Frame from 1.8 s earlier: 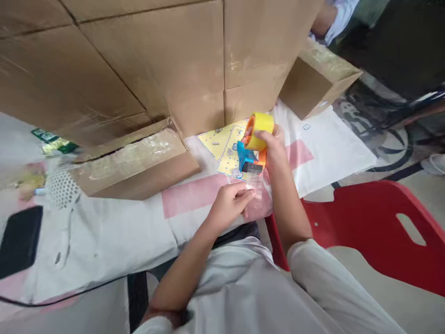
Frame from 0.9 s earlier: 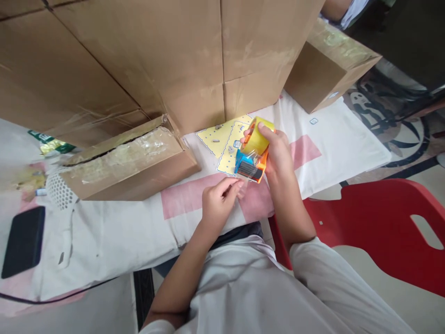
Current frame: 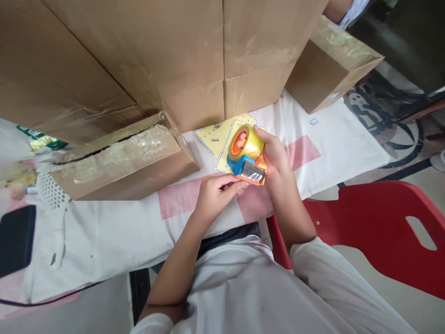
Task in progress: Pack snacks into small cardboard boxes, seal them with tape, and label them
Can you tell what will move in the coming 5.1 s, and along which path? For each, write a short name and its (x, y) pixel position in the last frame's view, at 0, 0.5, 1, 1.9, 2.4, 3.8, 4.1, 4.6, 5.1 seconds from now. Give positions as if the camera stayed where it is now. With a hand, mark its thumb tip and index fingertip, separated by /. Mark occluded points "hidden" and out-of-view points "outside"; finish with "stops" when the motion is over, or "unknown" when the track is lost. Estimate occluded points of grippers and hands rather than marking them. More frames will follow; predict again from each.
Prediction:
orange and blue tape dispenser with yellow roll: (248, 154) (252, 149) (269, 139) (281, 138) (286, 138) stops
small cardboard box: (125, 162) (125, 162) (125, 162) (125, 162) (125, 162) (125, 162) (129, 171) (133, 169) (122, 172)
strip of clear tape: (243, 185) (243, 183) (241, 182) (249, 197) (189, 201) (48, 168) (76, 168) hidden hidden
left hand: (246, 182)/(247, 185) (247, 183)/(247, 191) (242, 188)/(239, 202) (253, 193)/(252, 193) (194, 208)/(189, 180) (85, 191)/(20, 166) (93, 198)/(84, 171) (101, 200)/(110, 181) (105, 196)/(99, 176)
right hand: (253, 120)/(246, 134) (268, 111)/(256, 128) (279, 115)/(269, 121) unknown

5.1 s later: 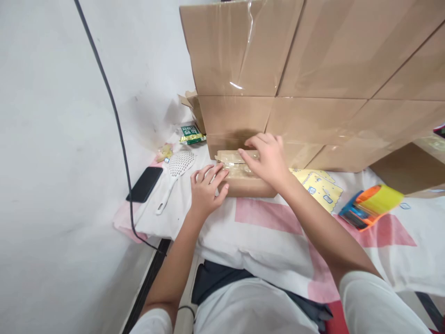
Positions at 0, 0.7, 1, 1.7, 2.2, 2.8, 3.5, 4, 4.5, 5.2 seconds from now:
small cardboard box: (245, 174) (252, 168) (252, 168) (252, 168) (247, 170) (242, 168) stops
small blue and white sticker: hidden hidden (171, 149) (294, 189) (279, 175) (278, 172) stops
left hand: (226, 184)/(230, 171) (176, 154)/(168, 158) (172, 150)/(171, 149) (272, 192)/(274, 188) (243, 159)/(235, 153) (241, 162)/(231, 154) stops
right hand: (241, 151)/(246, 152) (327, 191)/(325, 194) (326, 193)/(325, 196) (300, 188)/(294, 190) (280, 175)/(279, 175) (282, 179)/(276, 175) (280, 182)/(272, 173) (282, 177)/(274, 170) (280, 180)/(275, 167) (283, 178)/(276, 175)

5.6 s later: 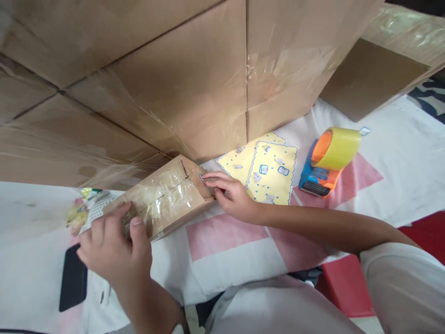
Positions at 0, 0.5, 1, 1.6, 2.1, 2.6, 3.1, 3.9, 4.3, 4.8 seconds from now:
small cardboard box: (161, 198) (163, 198) (163, 199) (167, 199) (165, 212) (169, 214) (155, 224) (150, 234) (150, 231) (146, 229)
small blue and white sticker: (202, 177) (202, 179) (203, 180) (206, 180) (209, 189) (212, 198) (209, 209) (202, 226) (199, 229) (200, 231)
left hand: (137, 217)/(129, 203) (137, 217)/(128, 204) (137, 216)/(130, 204) (135, 218)/(130, 206) (135, 222)/(133, 210) (132, 224)/(131, 212) (226, 248)/(211, 264) (202, 233)/(180, 264) (200, 234)/(178, 262) (199, 236)/(176, 265)
right hand: (216, 188)/(202, 188) (216, 184)/(203, 186) (216, 184)/(204, 188) (212, 193)/(199, 162) (213, 231)/(195, 160) (211, 201)/(199, 177) (208, 208)/(199, 189) (202, 224)/(200, 211) (203, 224)/(201, 212) (199, 226)/(203, 213)

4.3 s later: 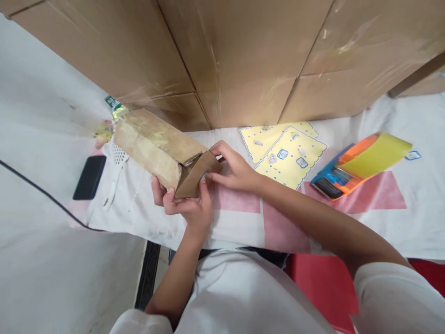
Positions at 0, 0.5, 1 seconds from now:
left hand: (203, 181)/(180, 188) (202, 182)/(177, 189) (192, 193)/(173, 185)
right hand: (209, 173)/(212, 163) (206, 173)/(213, 165) (196, 200)/(220, 145)

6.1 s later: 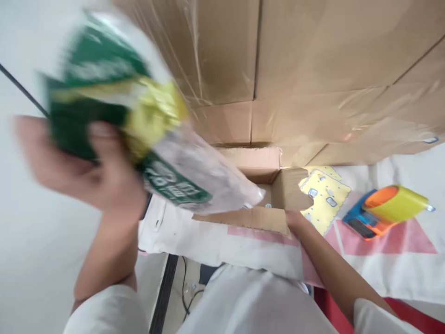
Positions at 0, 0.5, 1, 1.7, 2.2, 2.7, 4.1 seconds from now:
small cardboard box: hidden (246, 185) (241, 194) (245, 193) (247, 187) stops
green and yellow snack bag: hidden (249, 180) (247, 195) (247, 195) hidden hidden hidden

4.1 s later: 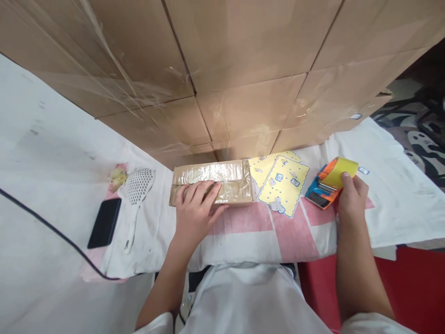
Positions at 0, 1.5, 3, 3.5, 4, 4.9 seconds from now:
orange and blue tape dispenser with yellow roll: (331, 182) (329, 185) (306, 176) (308, 177) (318, 174) (318, 172)
left hand: (225, 202)/(221, 183) (227, 201)/(222, 185) (224, 198)/(222, 187) (302, 213)/(293, 192) (314, 188)/(305, 192) (314, 198)/(311, 195)
right hand: (341, 175)/(335, 174) (339, 177)/(332, 174) (323, 161)/(306, 162) (327, 167)/(311, 169) (339, 165)/(317, 177) (319, 163)/(312, 170)

